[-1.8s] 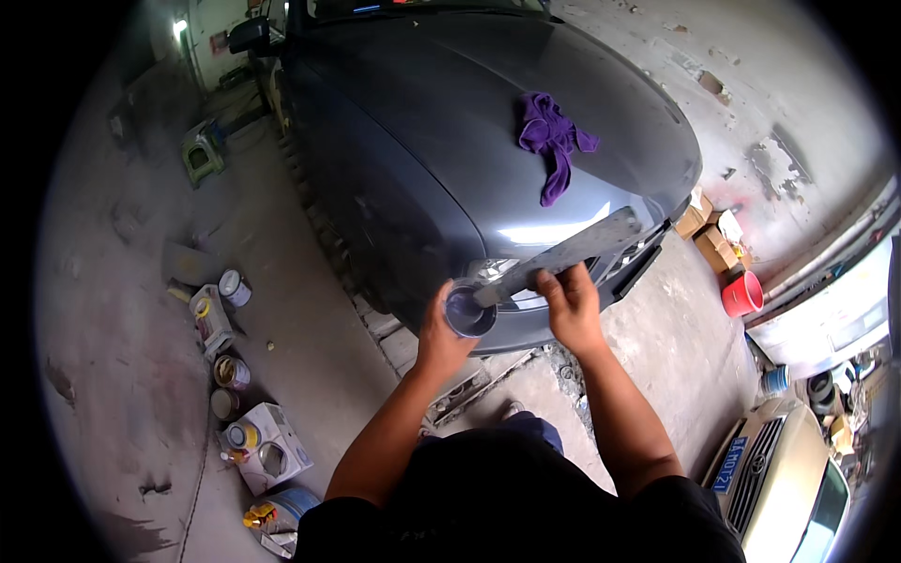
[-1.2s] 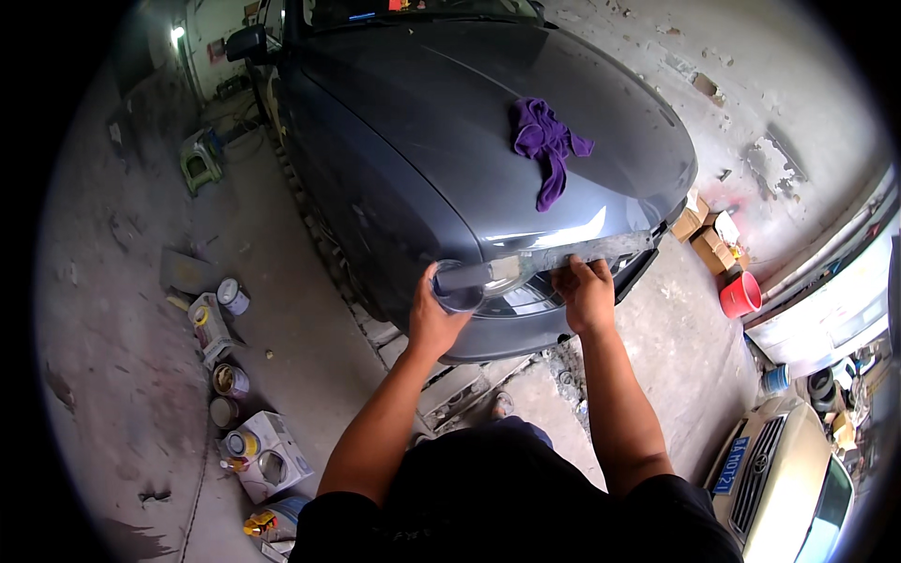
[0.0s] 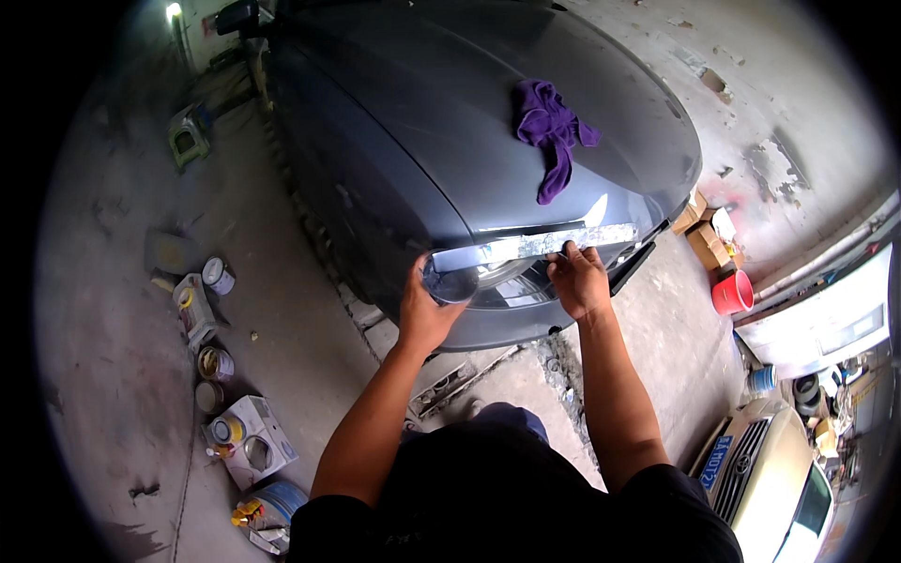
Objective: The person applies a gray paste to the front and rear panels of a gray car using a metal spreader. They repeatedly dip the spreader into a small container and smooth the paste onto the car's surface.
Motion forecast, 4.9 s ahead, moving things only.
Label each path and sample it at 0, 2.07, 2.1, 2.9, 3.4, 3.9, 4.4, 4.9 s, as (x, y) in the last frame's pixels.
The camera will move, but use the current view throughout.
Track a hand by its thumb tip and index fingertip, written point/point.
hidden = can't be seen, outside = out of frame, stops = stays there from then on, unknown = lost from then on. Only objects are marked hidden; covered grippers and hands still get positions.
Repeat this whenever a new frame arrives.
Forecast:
small clear cup of gray paint: (449, 277) (402, 260) (400, 258) (395, 242) (384, 239) (371, 246) (376, 257) (389, 245)
long flat metal spreader: (535, 245) (491, 283) (489, 283) (468, 299) (459, 277) (451, 216) (490, 178) (482, 126)
left hand: (467, 296)/(428, 255) (411, 282)/(390, 227) (409, 283)/(390, 228) (394, 266)/(396, 210) (382, 266)/(385, 207) (374, 273)/(365, 210) (401, 280)/(363, 235) (409, 262)/(371, 228)
right hand: (571, 244)/(571, 243) (524, 298)/(528, 296) (522, 300)/(526, 298) (492, 328)/(491, 334) (482, 294)/(491, 293) (418, 226)/(429, 220) (460, 202)/(473, 194) (463, 152)/(478, 148)

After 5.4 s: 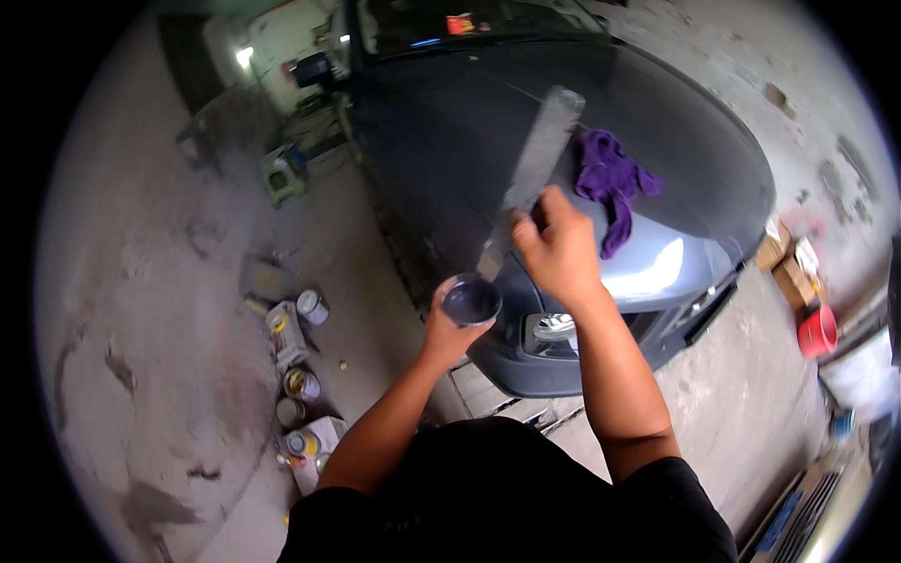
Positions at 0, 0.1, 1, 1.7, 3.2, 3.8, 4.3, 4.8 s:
small clear cup of gray paint: (470, 301) (482, 311) outside outside outside outside (354, 433) (292, 321)
long flat metal spreader: (529, 183) (524, 197) (666, 537) hidden hidden outside (344, 315) (248, 264)
left hand: (491, 319)/(457, 279) (503, 332)/(472, 283) outside outside outside outside (361, 459)/(358, 409) (307, 338)/(284, 304)
right hand: (520, 217)/(538, 217) (521, 239)/(536, 228) outside outside outside outside (470, 514)/(475, 513) (482, 450)/(488, 445)

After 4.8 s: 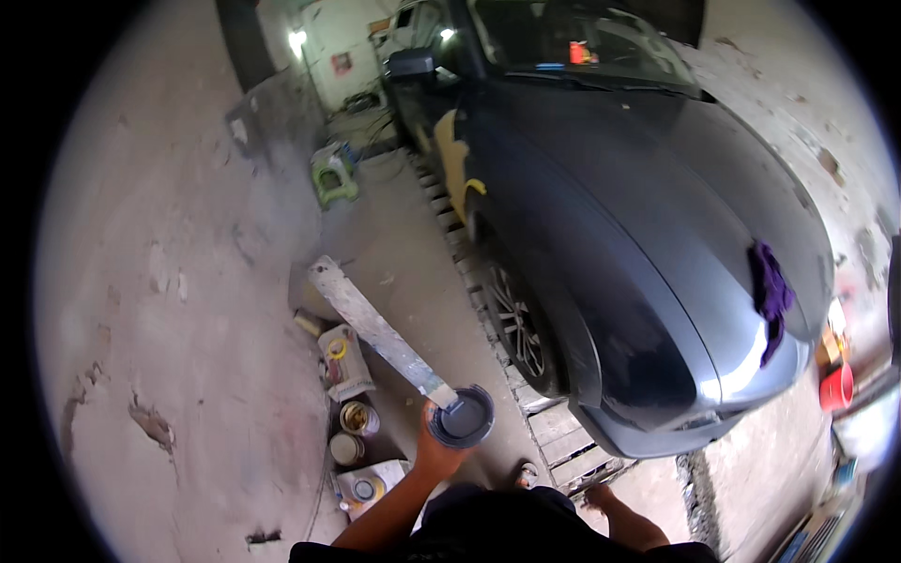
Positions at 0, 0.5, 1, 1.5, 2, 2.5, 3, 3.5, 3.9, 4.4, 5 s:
small clear cup of gray paint: (460, 418) (358, 338) (329, 239) (334, 172) (331, 137) (342, 112) (346, 99) (354, 91) (358, 84) (358, 79) (364, 69)
long flat metal spreader: (380, 332) (292, 305) (281, 223) (298, 164) (308, 130) (323, 108) (334, 94) (347, 86) (354, 78) (362, 70) (368, 53)
left hand: (484, 440)/(445, 394) (379, 346)/(346, 327) (343, 243)/(321, 232) (345, 173)/(326, 168) (339, 138)/(328, 134) (347, 113)/(340, 110) (349, 100)/(344, 97) (357, 91)/(353, 89) (360, 84)/(357, 83) (358, 79)/(359, 77) (362, 70)/(366, 67)
right hand: (581, 507)/(585, 501) (538, 406)/(536, 400) (499, 333)/(501, 333) (442, 229)/(443, 229) (429, 203)/(430, 204) (415, 171)/(414, 172) (393, 129)/(394, 131) (390, 114)/(392, 115) (371, 83)/(372, 84) (361, 65)/(365, 66) (364, 55)/(367, 55)

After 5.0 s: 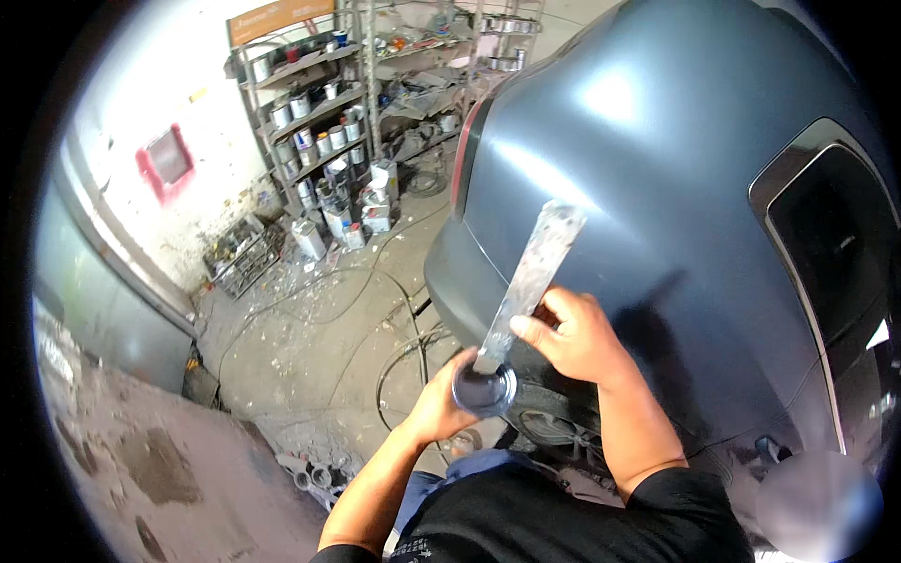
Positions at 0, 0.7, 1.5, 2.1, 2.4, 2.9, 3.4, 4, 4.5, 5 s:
small clear cup of gray paint: (484, 387) (488, 255) (493, 212) (500, 207) (498, 205) (498, 204) (496, 206) (491, 208) (500, 210) (497, 201)
long flat metal spreader: (529, 286) (588, 241) (608, 214) (603, 213) (598, 219) (595, 222) (593, 208) (589, 188) (628, 206) (630, 208)
left hand: (488, 411)/(474, 353) (487, 283)/(481, 221) (504, 237)/(485, 187) (506, 227)/(487, 185) (502, 225)/(489, 183) (501, 224)/(490, 182) (498, 225)/(488, 183) (497, 232)/(475, 180) (516, 230)/(484, 192) (516, 216)/(489, 187)
right hand: (517, 323)/(524, 309) (580, 238)/(587, 238) (621, 211)/(624, 212) (641, 225)/(642, 224) (635, 235)/(635, 235) (634, 237)/(636, 236) (630, 210)/(634, 213) (575, 189)/(579, 185) (643, 207)/(646, 204) (643, 211)/(648, 206)

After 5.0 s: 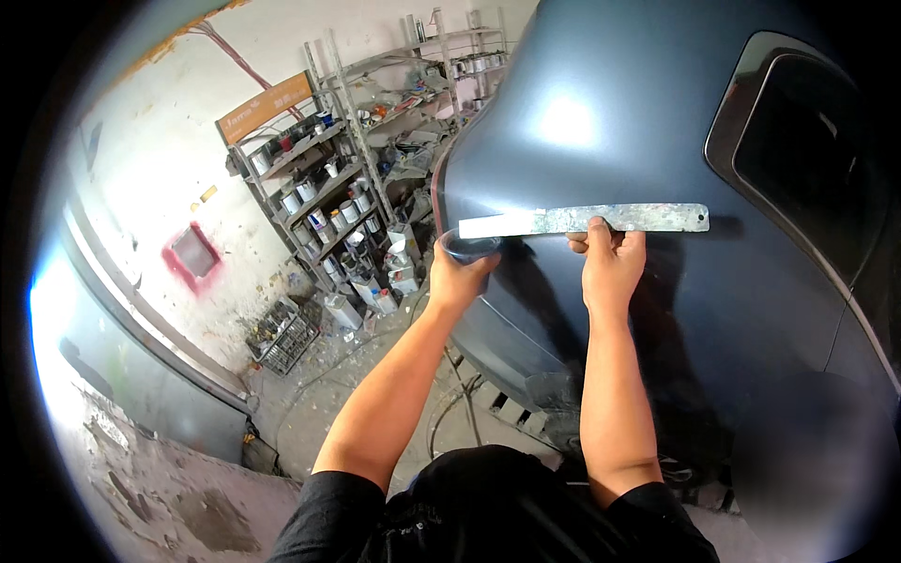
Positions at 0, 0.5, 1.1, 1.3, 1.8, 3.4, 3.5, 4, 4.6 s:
small clear cup of gray paint: (470, 248) (466, 253) (466, 261) (456, 254) (453, 239) (452, 240) (453, 240) (459, 241) (459, 244)
long flat metal spreader: (584, 220) (576, 220) (518, 203) (512, 208) (481, 157) (526, 225) (525, 225) (539, 235) (538, 243)
left hand: (490, 257)/(461, 236) (485, 264)/(455, 240) (472, 285)/(447, 238) (461, 277)/(442, 230) (456, 256)/(448, 217) (461, 260)/(439, 216) (462, 260)/(441, 216) (468, 259)/(446, 219) (465, 263)/(449, 222)
right hand: (596, 219)/(603, 211) (593, 219)/(598, 212) (507, 210)/(514, 207) (518, 200)/(523, 200) (480, 144)/(490, 154) (553, 215)/(557, 217) (556, 214)/(560, 216) (578, 235)/(579, 234) (571, 244)/(575, 244)

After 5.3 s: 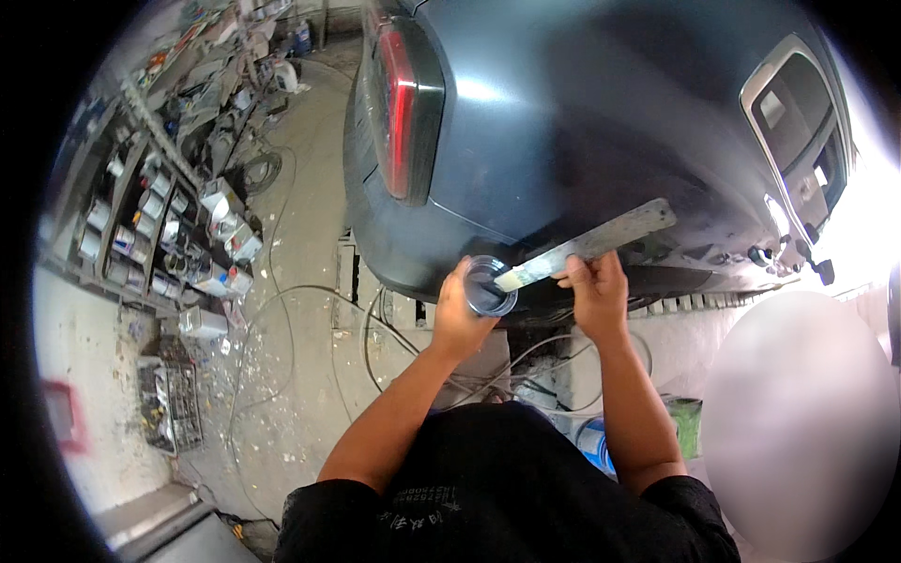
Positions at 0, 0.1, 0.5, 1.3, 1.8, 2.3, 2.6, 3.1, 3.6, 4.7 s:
small clear cup of gray paint: (489, 286) (490, 290) (501, 279) (498, 266) (498, 268) (546, 317) (593, 368) (659, 377) (708, 363) (745, 284)
long flat metal spreader: (586, 246) (577, 249) (597, 215) (587, 203) (587, 198) (646, 282) (677, 339) (726, 354) (755, 355) (792, 228)
left hand: (500, 308)/(466, 259) (501, 310)/(467, 266) (518, 295)/(475, 261) (518, 284)/(471, 253) (517, 285)/(476, 252) (555, 339)/(541, 287) (598, 389)/(601, 342) (657, 394)/(670, 357) (703, 377)/(717, 348) (746, 287)/(744, 273)
right hand: (571, 258)/(573, 251) (566, 256)/(568, 253) (600, 218)/(596, 217) (605, 197)/(601, 189) (594, 195)/(592, 189) (627, 305)/(635, 303) (669, 360)/(678, 356) (720, 370)/(724, 362) (749, 360)/(752, 365) (790, 246)/(788, 239)

